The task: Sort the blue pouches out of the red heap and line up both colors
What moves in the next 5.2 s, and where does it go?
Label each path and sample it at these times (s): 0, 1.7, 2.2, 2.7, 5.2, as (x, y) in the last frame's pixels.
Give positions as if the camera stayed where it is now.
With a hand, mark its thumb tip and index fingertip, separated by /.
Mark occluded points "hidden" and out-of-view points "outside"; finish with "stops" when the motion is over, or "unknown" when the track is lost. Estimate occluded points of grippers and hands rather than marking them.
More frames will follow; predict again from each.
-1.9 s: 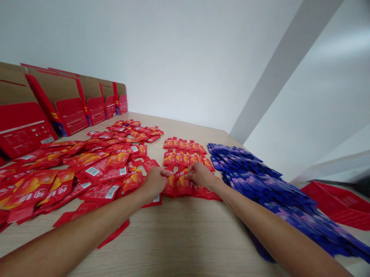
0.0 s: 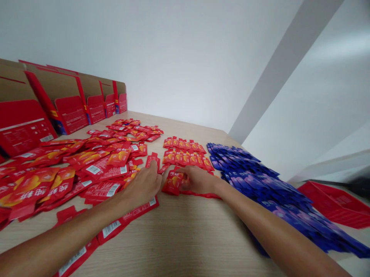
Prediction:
red mango pouch: (173, 182) (162, 178) stops
red mango pouch: (153, 162) (153, 162) (173, 214) (182, 227) (228, 216)
red mango pouch: hidden hidden (124, 152) hidden (216, 231)
red mango pouch: (142, 207) (142, 207) (142, 207) hidden (134, 202)
left hand: (156, 174)/(158, 173) (136, 162)/(126, 154) (131, 155)/(125, 149) unknown
right hand: (182, 188)/(174, 177) (151, 153)/(156, 154) (174, 219)/(177, 225) (181, 239)/(184, 210) (137, 213)/(132, 203)

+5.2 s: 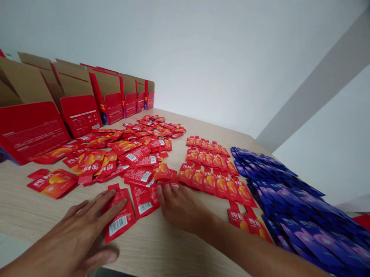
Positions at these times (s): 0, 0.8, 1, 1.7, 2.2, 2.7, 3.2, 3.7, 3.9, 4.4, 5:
red mango pouch: (119, 212) (194, 248) (212, 233) (199, 230) (212, 225) (220, 225) stops
red mango pouch: (168, 188) (239, 236) (239, 233) (238, 232) (240, 230) (242, 230) (241, 237) stops
red mango pouch: (164, 173) (164, 173) (164, 173) (164, 173) (164, 173) (164, 173) (164, 173) (162, 169) (163, 170) (198, 192) (191, 220)
red mango pouch: hidden (141, 174) (141, 174) (141, 174) (141, 174) (141, 174) (141, 174) (142, 175) (142, 172) (157, 166) (159, 202)
left hand: (103, 245)/(122, 205) (182, 272)/(200, 232) (192, 253)/(208, 217) (171, 249)/(186, 207) (199, 252)/(212, 229) (203, 245)/(219, 232) (135, 182)/(151, 167) (138, 179)/(153, 174) (142, 171)/(151, 168) (152, 164)/(141, 166) (151, 199)/(149, 185)
right hand: (165, 199)/(160, 189) (234, 225)/(233, 209) (237, 223)/(233, 206) (236, 226)/(230, 210) (239, 224)/(232, 208) (236, 225)/(230, 223) (176, 195)/(174, 184) (163, 178)/(163, 177) (165, 173)/(165, 174) (212, 207)/(202, 199) (184, 247)/(183, 230)

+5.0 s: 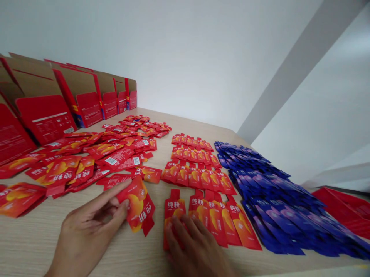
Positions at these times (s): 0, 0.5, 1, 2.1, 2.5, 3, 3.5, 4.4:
red mango pouch: (174, 216) (184, 208) (190, 206) (191, 213) stops
red mango pouch: (138, 204) (141, 196) (162, 219) (169, 207) (170, 208) (171, 214) stops
red mango pouch: (150, 175) (150, 175) (150, 175) (150, 175) (150, 175) (150, 175) (141, 172) (154, 150)
left hand: (130, 201)/(127, 188) (138, 203)/(118, 212) (134, 257)/(157, 229) (162, 227)/(185, 217) (164, 233)/(187, 220) (115, 194)/(132, 181) (117, 191)/(133, 183) (148, 155)/(150, 167)
right hand: (168, 244)/(167, 228) (160, 229)/(162, 203) (179, 245)/(176, 220) (221, 250)/(202, 217) (231, 253)/(211, 217) (149, 190)/(149, 172) (148, 180)/(148, 171) (151, 164)/(157, 158)

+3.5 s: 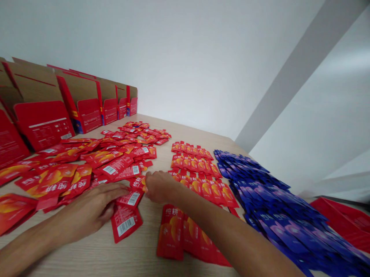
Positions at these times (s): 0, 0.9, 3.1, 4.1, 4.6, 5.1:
red mango pouch: (140, 183) (156, 162) hidden hidden hidden hidden
red mango pouch: (127, 198) (127, 198) (118, 186) (157, 153) (198, 145) (195, 149)
left hand: (114, 205)/(131, 196) (151, 168)/(151, 179) (179, 227)/(189, 235) (155, 153)/(144, 153) (149, 157)/(139, 147) (138, 153)/(125, 138)
right hand: (148, 191)/(148, 182) (153, 176)/(159, 169) (130, 191)/(128, 190) (160, 166)/(165, 159) (194, 146)/(201, 145) (190, 149)/(196, 146)

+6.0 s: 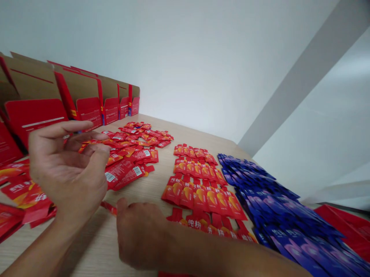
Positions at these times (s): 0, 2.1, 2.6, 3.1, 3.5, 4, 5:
red mango pouch: hidden (117, 157) (109, 160) (113, 159) (146, 164) (194, 159) hidden
left hand: (115, 144)/(81, 130) (111, 161)/(107, 158) (107, 171)/(102, 165) (125, 154)/(113, 155) (153, 159)/(141, 158) (155, 162)/(149, 162) (98, 155)/(95, 153)
right hand: (122, 245)/(119, 218) (153, 149)/(156, 148) unknown

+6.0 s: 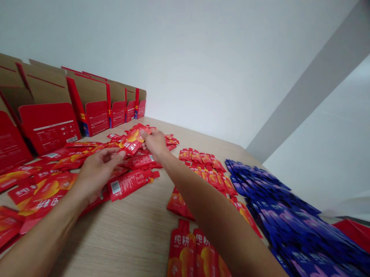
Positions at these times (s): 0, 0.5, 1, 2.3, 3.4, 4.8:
red mango pouch: (132, 142) (141, 156) (217, 149) hidden hidden hidden
red mango pouch: hidden hidden hidden (76, 186) (194, 196) (212, 176)
left hand: (125, 153)/(121, 152) (137, 160)/(126, 157) (153, 166)/(147, 158) (75, 188)/(66, 178) (203, 199)/(189, 192) (74, 167)/(58, 165)
right hand: (140, 132)/(139, 137) (151, 168)/(150, 145) (209, 154)/(216, 150) (99, 191)/(96, 185) (192, 226)/(193, 176) (210, 185)/(210, 167)

